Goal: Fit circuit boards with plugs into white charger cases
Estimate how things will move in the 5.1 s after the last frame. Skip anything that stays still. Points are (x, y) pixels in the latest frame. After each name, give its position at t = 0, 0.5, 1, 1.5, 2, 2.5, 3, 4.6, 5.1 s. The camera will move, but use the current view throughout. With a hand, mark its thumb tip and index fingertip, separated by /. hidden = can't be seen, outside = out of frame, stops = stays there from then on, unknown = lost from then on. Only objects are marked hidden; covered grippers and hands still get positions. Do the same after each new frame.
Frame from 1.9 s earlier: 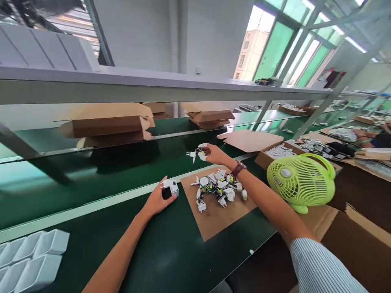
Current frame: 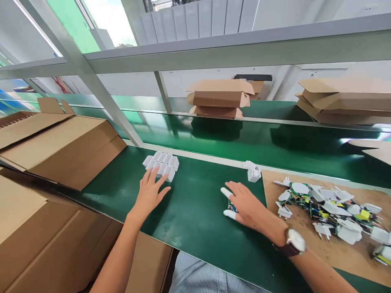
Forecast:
circuit board with plug: (232, 207) (233, 196) (243, 191) (246, 188) (240, 190) (241, 190) (242, 190) (233, 190) (230, 190)
white charger case: (148, 162) (223, 179) (224, 178) (231, 183) (234, 186) (235, 186) (235, 185) (230, 189) (232, 191)
left hand: (165, 183)/(167, 176) (222, 188)/(223, 184) (221, 188)/(218, 166) (227, 197)/(227, 181) (230, 195)/(235, 181) (229, 195)/(235, 181) (230, 195)/(235, 181) (233, 203)/(232, 179) (229, 198)/(233, 182)
right hand: (225, 213)/(216, 200) (240, 204)/(231, 190) (249, 199)/(244, 185) (250, 198)/(252, 182) (246, 201)/(244, 184) stops

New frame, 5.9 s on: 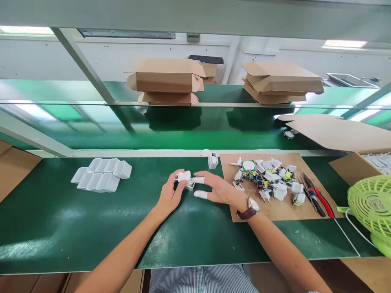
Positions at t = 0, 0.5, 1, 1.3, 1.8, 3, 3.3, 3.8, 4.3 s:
white charger case: (186, 181) (194, 184) (195, 184) (193, 184) (192, 184) (207, 156) (206, 154) (206, 160) (206, 160)
white charger case: hidden hidden hidden hidden hidden hidden (75, 180) (100, 173) (164, 176)
circuit board with plug: (238, 185) (238, 185) (238, 185) (238, 185) (238, 185) (238, 185) (238, 185) (239, 188) (215, 184)
left hand: (184, 180)/(184, 172) (184, 184)/(179, 167) (187, 185)/(187, 173) (183, 183)/(185, 175) (192, 191)/(184, 172) (211, 166)/(204, 145) (215, 164)/(206, 141) (117, 168)/(112, 160) (163, 180)/(161, 181)
right hand: (197, 190)/(191, 178) (199, 188)/(190, 184) (197, 190)/(190, 184) (196, 190)/(189, 183) (196, 184)/(191, 180) (215, 171)/(214, 155) (214, 171)/(211, 158) (245, 187)/(243, 184) (205, 205)/(202, 194)

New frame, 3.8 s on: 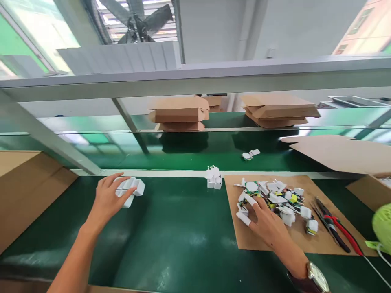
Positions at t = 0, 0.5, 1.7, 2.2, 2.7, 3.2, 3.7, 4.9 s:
white charger case: (122, 189) (172, 194) (189, 199) (186, 201) (186, 200) (190, 205) stops
circuit board with plug: (244, 210) (219, 205) (220, 212) (203, 211) (202, 209) (199, 206) stops
circuit board with plug: (250, 155) (250, 155) (249, 205) stops
left hand: (135, 185)/(132, 178) (171, 198)/(169, 199) (192, 207)/(190, 186) (190, 209)/(188, 187) (191, 209)/(186, 187) (192, 210)/(192, 191) (192, 210)/(194, 192) (193, 213)/(196, 193)
right hand: (249, 209)/(247, 206) (209, 226)/(207, 214) (257, 216)/(248, 217) (210, 219)/(203, 208) (209, 214)/(200, 201) (206, 214)/(198, 199) (207, 213)/(199, 199) (202, 214)/(197, 198)

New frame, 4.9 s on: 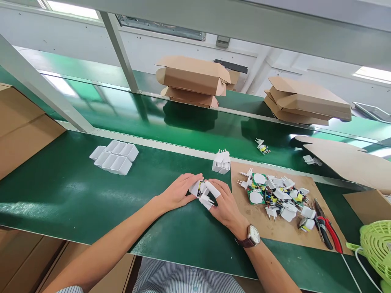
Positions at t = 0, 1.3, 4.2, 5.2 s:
white charger case: (196, 188) (195, 185) (209, 163) (209, 162)
circuit board with plug: (203, 189) (191, 182) hidden hidden
circuit board with plug: (312, 160) (312, 160) (312, 160) (263, 145)
circuit board with plug: (263, 147) (263, 147) (281, 188) (255, 220)
left hand: (195, 193)/(203, 175) (191, 178)/(192, 176) (205, 168)/(205, 156) (115, 174)/(120, 172)
right hand: (206, 196)/(205, 180) (201, 190)/(197, 183) (289, 192)/(279, 185) (258, 144)/(255, 144)

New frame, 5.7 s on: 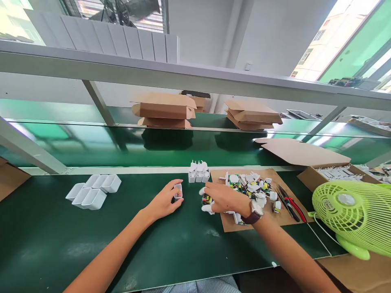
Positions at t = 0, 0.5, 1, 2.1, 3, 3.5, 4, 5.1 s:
white charger case: (178, 191) (176, 196) (179, 196) (181, 199) (183, 202) (178, 197) (181, 197) (182, 197)
circuit board with plug: (208, 200) (194, 198) (192, 192) (190, 195) (191, 198) (175, 191) stops
left hand: (180, 198)/(178, 200) (178, 204)/(178, 186) (180, 204)/(178, 182) (182, 205)/(182, 184) (184, 209)/(185, 187) (174, 193)/(174, 180) (176, 198)/(173, 178) (175, 199)/(175, 183)
right hand: (207, 205)/(205, 198) (199, 205)/(193, 190) (198, 202)/(196, 185) (198, 205)/(191, 187) (193, 206)/(190, 186) (185, 205)/(177, 196) (184, 205)/(179, 203) (187, 205)/(179, 199)

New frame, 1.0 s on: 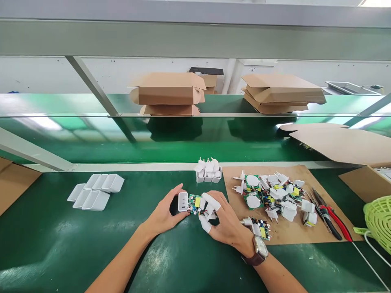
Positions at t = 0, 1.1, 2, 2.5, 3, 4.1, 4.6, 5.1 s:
white charger case: (183, 201) (186, 206) (188, 208) (182, 204) (186, 203) stops
circuit board with plug: (198, 204) (196, 207) (196, 210) (177, 199) (182, 200) (178, 200) stops
left hand: (185, 209)/(182, 185) (188, 210)/(186, 189) (190, 215)/(191, 191) (177, 199)/(178, 181) (179, 207)/(176, 180) (178, 207)/(178, 188) (177, 202)/(179, 191) (176, 201)/(178, 190)
right hand: (206, 211)/(202, 194) (206, 215)/(197, 196) (199, 214)/(196, 194) (191, 212)/(181, 204) (190, 211)/(184, 209) (193, 211)/(183, 205) (191, 212)/(183, 205) (190, 212)/(185, 205)

